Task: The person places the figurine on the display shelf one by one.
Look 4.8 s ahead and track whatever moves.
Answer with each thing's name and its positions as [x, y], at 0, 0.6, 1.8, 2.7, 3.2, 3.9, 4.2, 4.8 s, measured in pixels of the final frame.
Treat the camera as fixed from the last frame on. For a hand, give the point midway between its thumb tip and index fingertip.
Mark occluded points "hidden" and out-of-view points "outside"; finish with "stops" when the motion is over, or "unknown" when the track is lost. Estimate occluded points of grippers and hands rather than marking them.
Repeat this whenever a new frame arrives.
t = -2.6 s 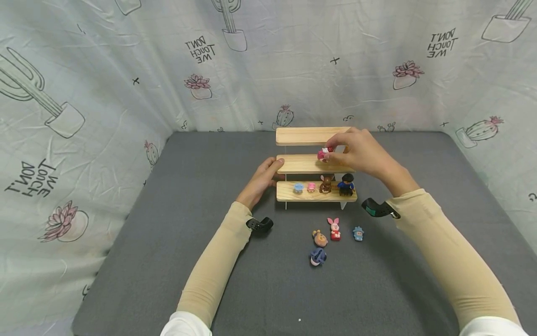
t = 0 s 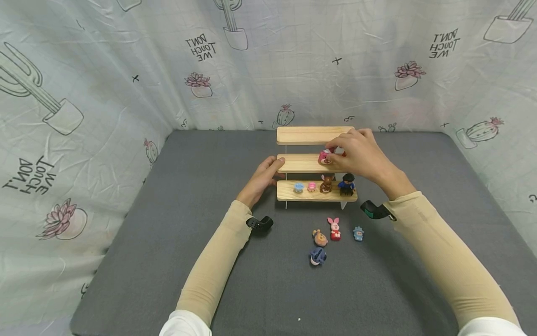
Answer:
right hand: [325, 154] [327, 155] [328, 174] [320, 213] [317, 225] [316, 236] stops

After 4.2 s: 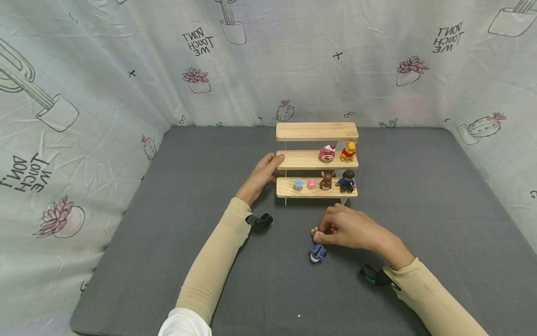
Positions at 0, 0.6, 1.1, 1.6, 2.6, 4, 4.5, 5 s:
beige round-headed figurine: [317, 234] [317, 234] [317, 229] [317, 226] [317, 216] [320, 173] [316, 160] [313, 151]
right hand: [318, 239] [316, 237] [313, 232] [314, 229] [316, 217] [320, 173] [316, 159] [311, 150]

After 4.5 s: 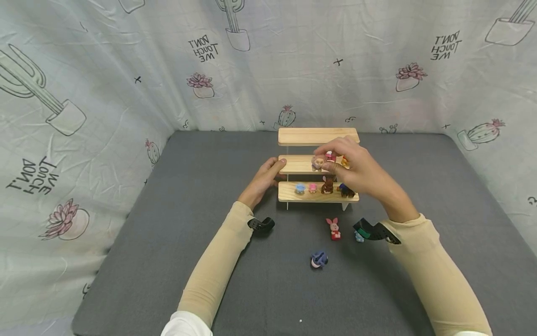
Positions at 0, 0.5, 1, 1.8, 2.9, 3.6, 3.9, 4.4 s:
beige round-headed figurine: [318, 162] [315, 154] [313, 152] [309, 158] stops
right hand: [317, 162] [313, 153] [312, 150] [307, 157] [308, 156] [317, 149] [318, 162] [319, 191]

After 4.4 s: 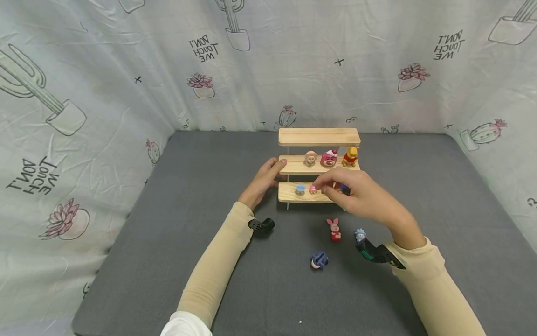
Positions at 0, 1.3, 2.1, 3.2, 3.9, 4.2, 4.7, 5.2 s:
dark blue donkey figurine: [319, 260] [319, 260] [319, 260] [317, 258] [310, 248] [308, 248] [307, 246] [310, 236]
right hand: [318, 191] [308, 244] [311, 256] [312, 264] [309, 251] [306, 250] [303, 248] [306, 238]

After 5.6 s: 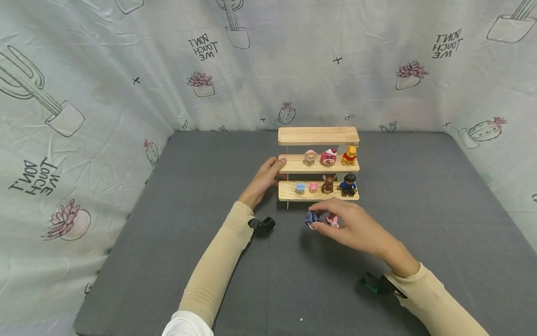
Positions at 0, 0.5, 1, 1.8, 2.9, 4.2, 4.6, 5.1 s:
dark blue donkey figurine: [312, 219] [309, 198] [301, 176] [296, 150] [291, 152] [287, 158] stops
right hand: [310, 221] [309, 199] [300, 177] [294, 146] [288, 150] [283, 156] stops

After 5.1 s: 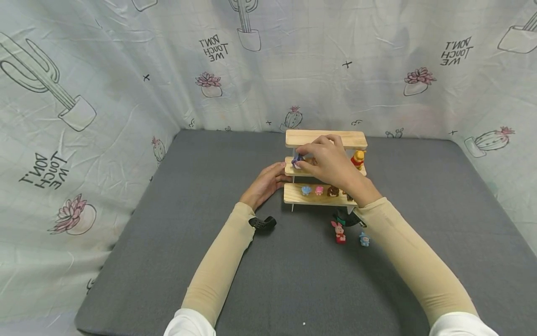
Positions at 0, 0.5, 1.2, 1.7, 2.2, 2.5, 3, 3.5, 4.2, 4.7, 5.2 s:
right hand: [294, 160] [294, 159] [309, 155] [334, 179] [342, 204] [340, 218] [337, 225] [335, 230] [337, 235] stops

